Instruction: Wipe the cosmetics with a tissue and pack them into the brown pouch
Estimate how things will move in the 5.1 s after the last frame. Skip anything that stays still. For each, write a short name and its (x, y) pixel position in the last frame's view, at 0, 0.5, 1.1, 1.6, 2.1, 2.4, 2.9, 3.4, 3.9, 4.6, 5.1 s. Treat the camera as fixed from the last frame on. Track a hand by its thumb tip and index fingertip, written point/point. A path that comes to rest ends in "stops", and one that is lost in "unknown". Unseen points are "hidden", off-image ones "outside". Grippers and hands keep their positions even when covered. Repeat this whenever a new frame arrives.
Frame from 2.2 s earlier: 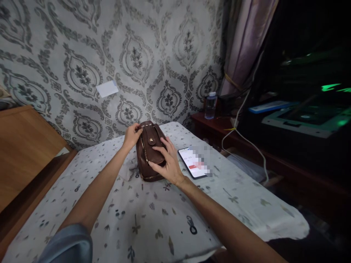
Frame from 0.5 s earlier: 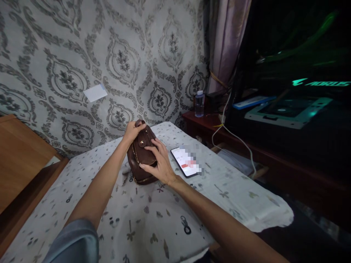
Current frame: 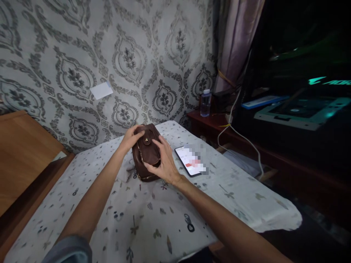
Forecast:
left hand: (145, 132)/(145, 128) (144, 137)/(145, 130) (138, 130)/(142, 131) (135, 131)/(137, 135) (138, 131)/(140, 133) (140, 133)/(139, 134) (140, 135)/(137, 134) (140, 141)/(140, 136) (141, 142)/(141, 137) (142, 143)/(141, 137) (135, 143)/(137, 136)
right hand: (145, 162)/(152, 140) (145, 161)/(149, 143) (147, 159)/(149, 142) (147, 160)/(150, 143) (149, 156)/(150, 146) (151, 144)/(151, 135) (151, 141)/(151, 132) (151, 142)/(151, 135) (152, 145)/(151, 136) (152, 150)/(151, 137) (152, 151)/(149, 139)

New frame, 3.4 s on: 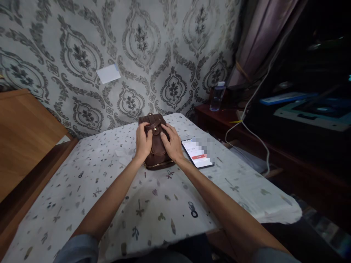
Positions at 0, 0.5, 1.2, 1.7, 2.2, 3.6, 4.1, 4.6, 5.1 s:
left hand: (149, 130)/(150, 125) (150, 131)/(150, 126) (152, 131)/(151, 125) (145, 131)/(146, 124) (153, 136)/(146, 123) (153, 141)/(141, 129) (147, 141)/(141, 130) (145, 141)/(141, 130) (156, 148)/(141, 131)
right hand: (161, 132)/(160, 124) (162, 135)/(161, 125) (162, 139)/(161, 127) (162, 140)/(159, 129) (170, 137)/(168, 126) (164, 140)/(160, 129) (160, 143)/(153, 136) (156, 144)/(153, 136) (162, 140)/(156, 132)

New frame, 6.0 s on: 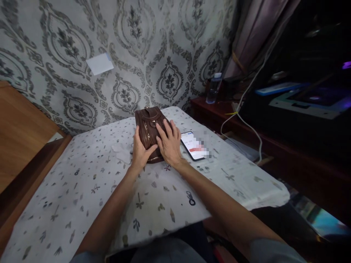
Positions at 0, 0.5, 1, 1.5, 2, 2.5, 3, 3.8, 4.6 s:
left hand: (156, 144)/(138, 125) (144, 131)/(140, 117) (144, 117)/(144, 116) (140, 113)/(142, 115) (148, 113)/(147, 115) (157, 106)/(155, 111) (161, 106)/(158, 113) (159, 128)/(159, 116) (161, 137)/(161, 118)
right hand: (158, 136)/(157, 123) (155, 140)/(152, 129) (156, 141)/(152, 131) (151, 143)/(152, 131) (151, 144)/(152, 131) (154, 143)/(153, 132) (157, 140)/(153, 130) (169, 132)/(166, 123) (162, 141)/(171, 123)

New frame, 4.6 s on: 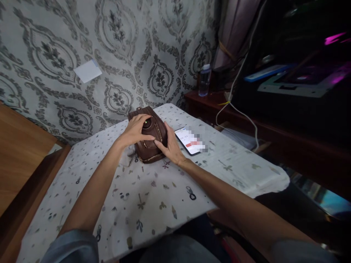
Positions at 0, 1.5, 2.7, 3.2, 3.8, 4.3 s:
left hand: (154, 137)/(153, 118) (135, 118)/(133, 123) unknown
right hand: (155, 141)/(163, 122) (153, 146)/(158, 127) (156, 146)/(155, 129) (154, 145)/(155, 128) (152, 147)/(151, 134) (151, 148)/(150, 134)

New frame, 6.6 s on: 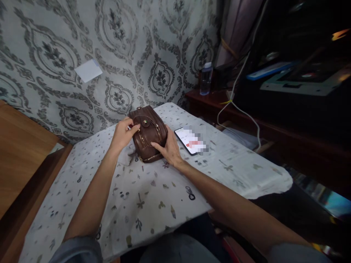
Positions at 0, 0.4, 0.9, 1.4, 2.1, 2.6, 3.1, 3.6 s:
left hand: (139, 125)/(134, 130) (139, 127)/(138, 129) (139, 128)/(137, 128) (138, 135)/(140, 128) (137, 132)/(139, 135) (136, 121)/(133, 129) (139, 131)/(137, 137) (153, 127)/(156, 120)
right hand: (151, 143)/(164, 124) (151, 143)/(164, 124) (149, 147)/(166, 123) (144, 145)/(163, 121) (141, 140)/(160, 120) (141, 142)/(159, 121) (142, 141)/(159, 121) (158, 136)/(166, 125)

